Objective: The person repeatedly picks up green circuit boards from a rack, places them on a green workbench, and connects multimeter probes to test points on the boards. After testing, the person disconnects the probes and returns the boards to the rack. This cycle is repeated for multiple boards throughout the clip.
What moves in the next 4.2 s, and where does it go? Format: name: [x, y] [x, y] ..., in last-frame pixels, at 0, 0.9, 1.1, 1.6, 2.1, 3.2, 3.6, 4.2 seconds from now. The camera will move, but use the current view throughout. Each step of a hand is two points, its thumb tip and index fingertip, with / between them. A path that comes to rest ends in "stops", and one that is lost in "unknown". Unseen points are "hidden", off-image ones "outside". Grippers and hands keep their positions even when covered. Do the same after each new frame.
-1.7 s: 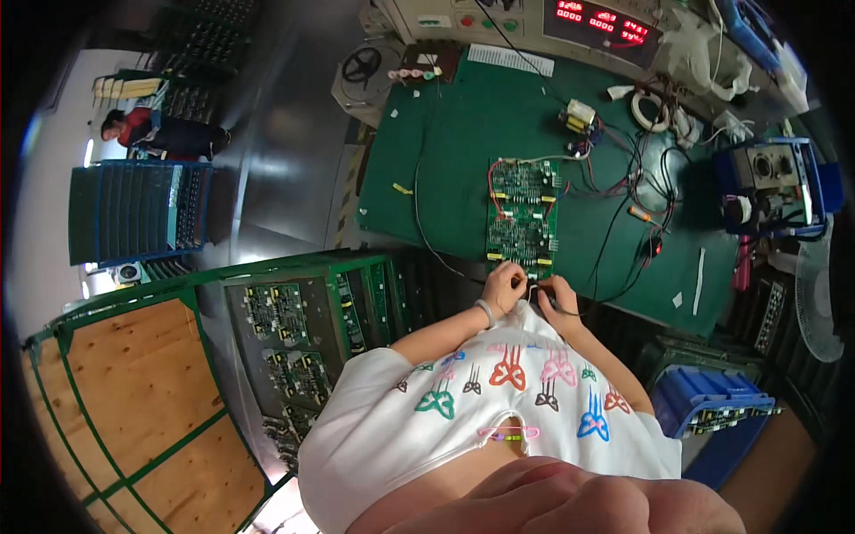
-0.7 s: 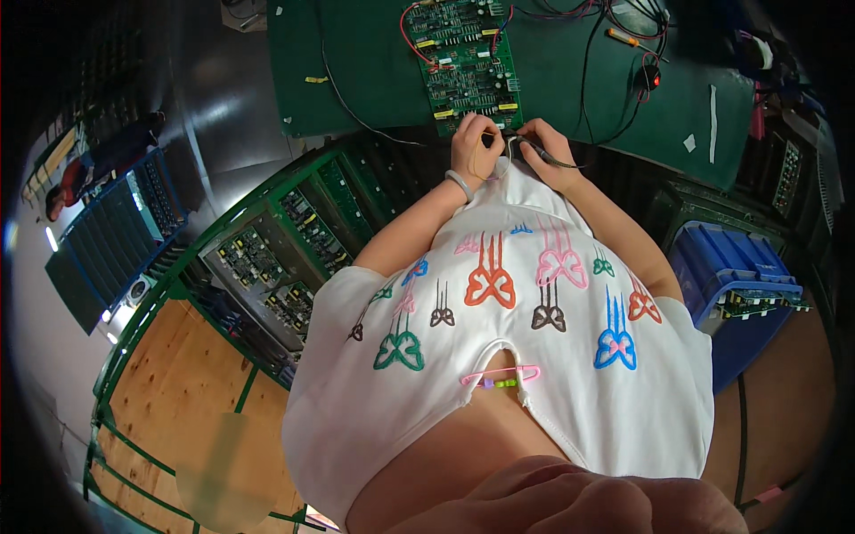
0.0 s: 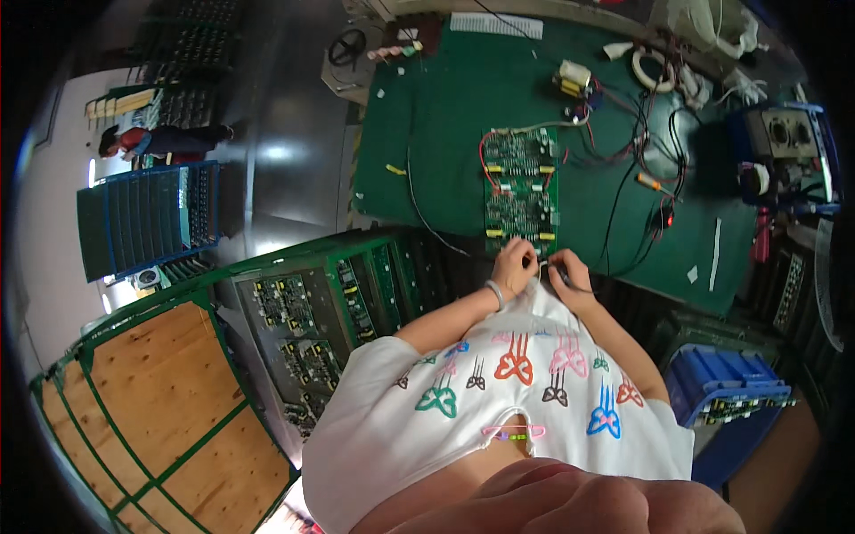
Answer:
green circuit board: [521, 190] [521, 190] [521, 190] [521, 190] [521, 190] [521, 192] [504, 193] hidden
black test probe: [565, 278] [625, 211] [629, 188] [629, 188] [629, 188] [629, 188] hidden hidden
yellow and white jumper wire: [538, 274] [598, 178] [602, 164] stops
red wire harness with white connectors: [484, 142] [484, 142] [484, 142] [484, 142] [489, 141] [472, 109] stops
left hand: [533, 257]/[529, 255] [586, 222]/[573, 197] [599, 219]/[581, 194] [521, 238]/[522, 229] [509, 198]/[505, 186] [468, 212]/[473, 206] [411, 158]/[415, 149] [524, 145]/[527, 141]
right hand: [551, 270]/[554, 261] [619, 201]/[611, 199] [642, 193]/[639, 191] [654, 211]/[658, 209] [550, 199]/[553, 188] [555, 252]/[546, 202] [523, 253]/[526, 188] outside/[764, 503]

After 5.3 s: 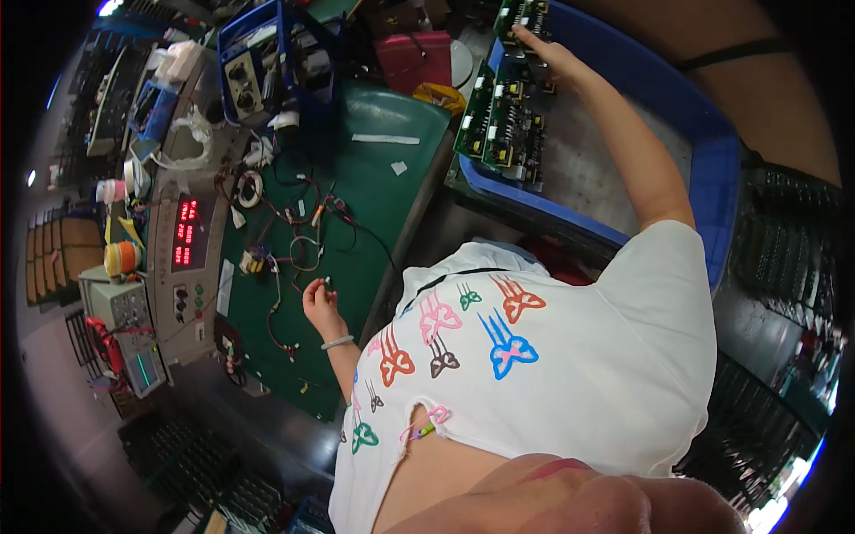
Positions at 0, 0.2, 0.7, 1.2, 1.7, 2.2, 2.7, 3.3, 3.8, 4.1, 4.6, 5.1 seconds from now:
green circuit board: [365, 489] [365, 489] [365, 489] [365, 489] [364, 489] [355, 510] [306, 490] [276, 447] [265, 433] [263, 430] [262, 428] [263, 418]
left hand: [321, 283]/[318, 278] [335, 284]/[333, 281] [343, 348]/[335, 343] [394, 444]/[388, 444] [420, 468]/[414, 470] [397, 484]/[389, 482] [333, 482]/[316, 484] [303, 456]/[281, 449] [300, 448]/[276, 441] [299, 446]/[275, 437] [299, 444]/[273, 434] [298, 426]/[276, 422]
right hand: [514, 32]/[527, 56] [505, 23]/[531, 23] [345, 302]/[323, 303] [340, 435]/[338, 444] [376, 463]/[380, 487] [367, 493]/[359, 512] [334, 459]/[334, 476] [304, 382]/[290, 393] [307, 373]/[294, 381] [303, 369]/[291, 376] [297, 371]/[284, 378] [307, 383]/[285, 387]

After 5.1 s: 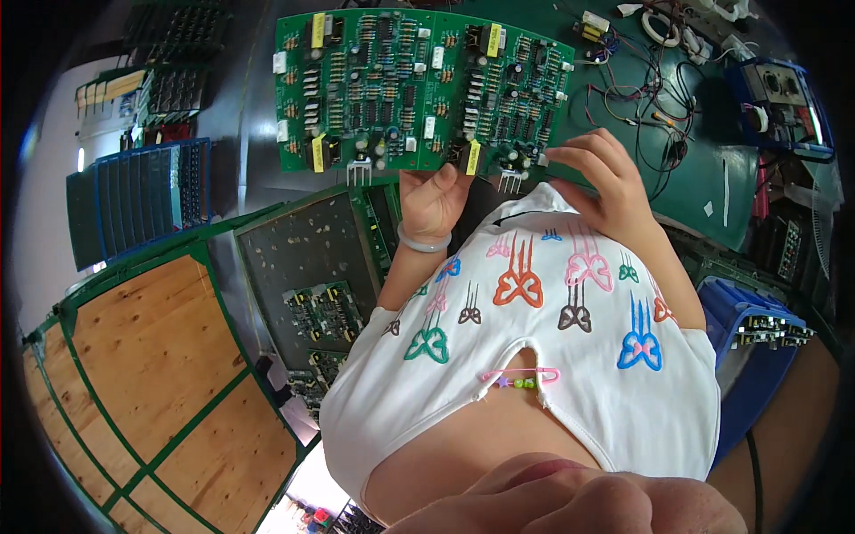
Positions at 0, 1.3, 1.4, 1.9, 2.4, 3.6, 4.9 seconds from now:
green circuit board: [427, 93] [478, 114] [479, 110] [497, 129] [528, 124] [544, 109] [544, 109]
dark red and blue lead with connector: hidden [590, 102] [590, 102] [590, 102] hidden [603, 63] hidden
left hand: [449, 168]/[430, 120] [501, 164]/[471, 133] [506, 164]/[474, 131] [421, 176]/[436, 168] [506, 192]/[511, 187] [494, 94]/[483, 83] [531, 65]/[526, 64]
right hand: [559, 186]/[555, 155] [532, 175]/[528, 154] [537, 170]/[533, 149] [556, 160]/[548, 144] [578, 110]/[564, 104] [585, 86]/[588, 82] [582, 80]/[585, 77]

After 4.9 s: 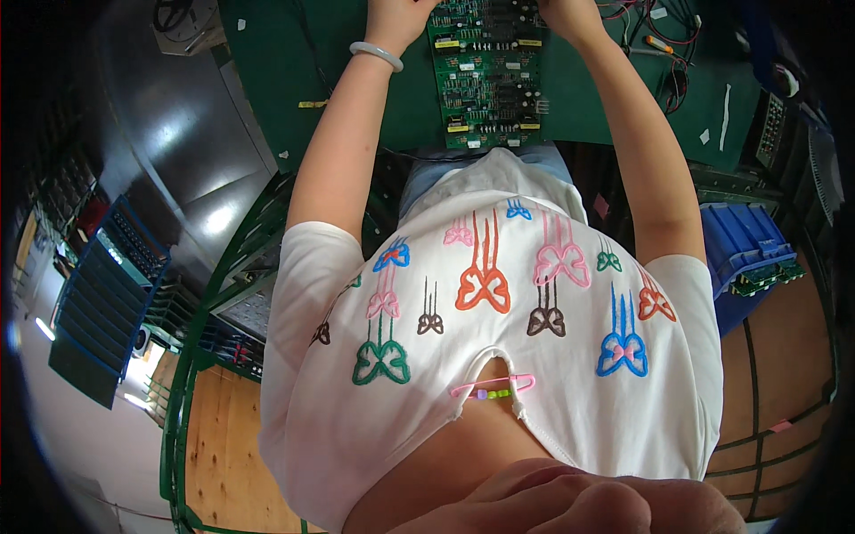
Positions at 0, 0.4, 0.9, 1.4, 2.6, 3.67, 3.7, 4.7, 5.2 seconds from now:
black test probe: hidden hidden hidden hidden [637, 47] [710, 133] [700, 120] [613, 97] [535, 99]
yellow and white jumper wire: hidden hidden hidden hidden [587, 23] [602, 92] [601, 95] [535, 116] [455, 122]
left hand: outside outside outside outside [427, 3]/outside [567, 96]/[563, 95] [569, 102]/[564, 101] [489, 89]/[484, 85] [430, 75]/[420, 65]
right hand: outside outside outside outside [675, 63]/[681, 61] [683, 113]/[685, 105] [678, 106]/[678, 96] [605, 63]/[578, 73] [504, 87]/[501, 74]

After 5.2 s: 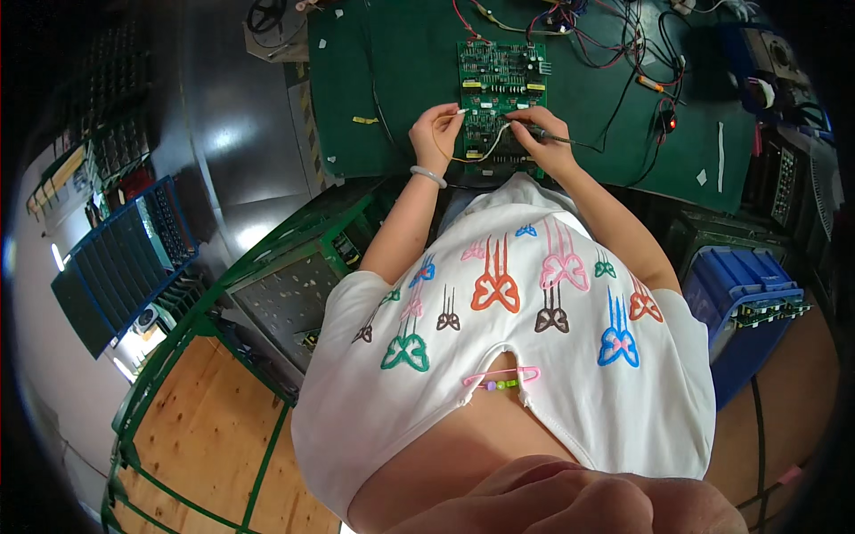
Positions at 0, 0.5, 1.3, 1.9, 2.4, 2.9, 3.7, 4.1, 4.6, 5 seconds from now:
black test probe: [537, 132] [516, 128] [516, 127] [527, 127] [525, 129] [525, 128] [560, 134] [528, 132] [523, 130] [521, 132]
yellow and white jumper wire: [477, 158] [473, 159] [480, 152] [485, 155] [484, 157] [491, 153] [515, 154] [483, 159] [482, 160] [488, 156]
left hand: [460, 114]/[454, 105] [473, 113]/[468, 109] [475, 111]/[470, 111] [474, 107]/[470, 103] [482, 110]/[477, 106] [483, 109]/[478, 107] [502, 111]/[496, 111] [481, 114]/[477, 110] stops
right hand: [515, 123]/[514, 113] [498, 122]/[502, 114] [500, 120]/[504, 113] [508, 118]/[514, 111] [503, 119]/[509, 112] [505, 120]/[509, 112] [544, 124]/[548, 114] [512, 126]/[514, 115] stops

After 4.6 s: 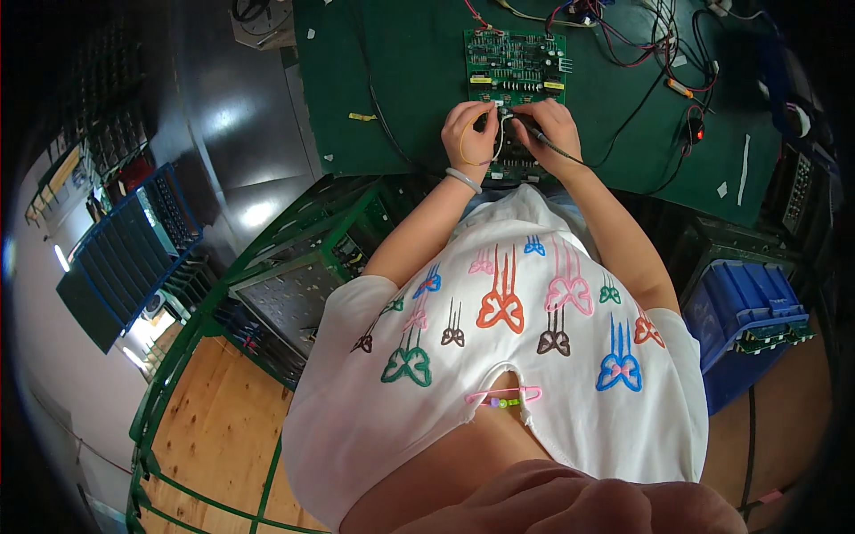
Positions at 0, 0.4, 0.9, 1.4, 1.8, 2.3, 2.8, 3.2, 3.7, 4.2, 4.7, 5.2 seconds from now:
black test probe: [537, 133] [535, 134] [536, 132] [541, 132] [527, 133] [533, 136] [530, 133] [533, 133] [563, 142] [577, 141] [566, 132] [565, 133]
yellow and white jumper wire: [490, 159] [496, 155] [498, 151] [499, 149] [480, 157] [483, 157] [487, 151] [491, 150] [518, 148] [528, 165] [525, 164] [531, 156]
right hand: [518, 122]/[519, 109] [519, 123]/[520, 113] [520, 122]/[521, 111] [520, 119]/[522, 108] [511, 126]/[511, 114] [514, 125]/[514, 112] [515, 124]/[517, 115] [515, 123]/[516, 112] [545, 124]/[549, 114] [555, 124]/[559, 118] [547, 124]/[551, 114] [546, 120]/[550, 112]

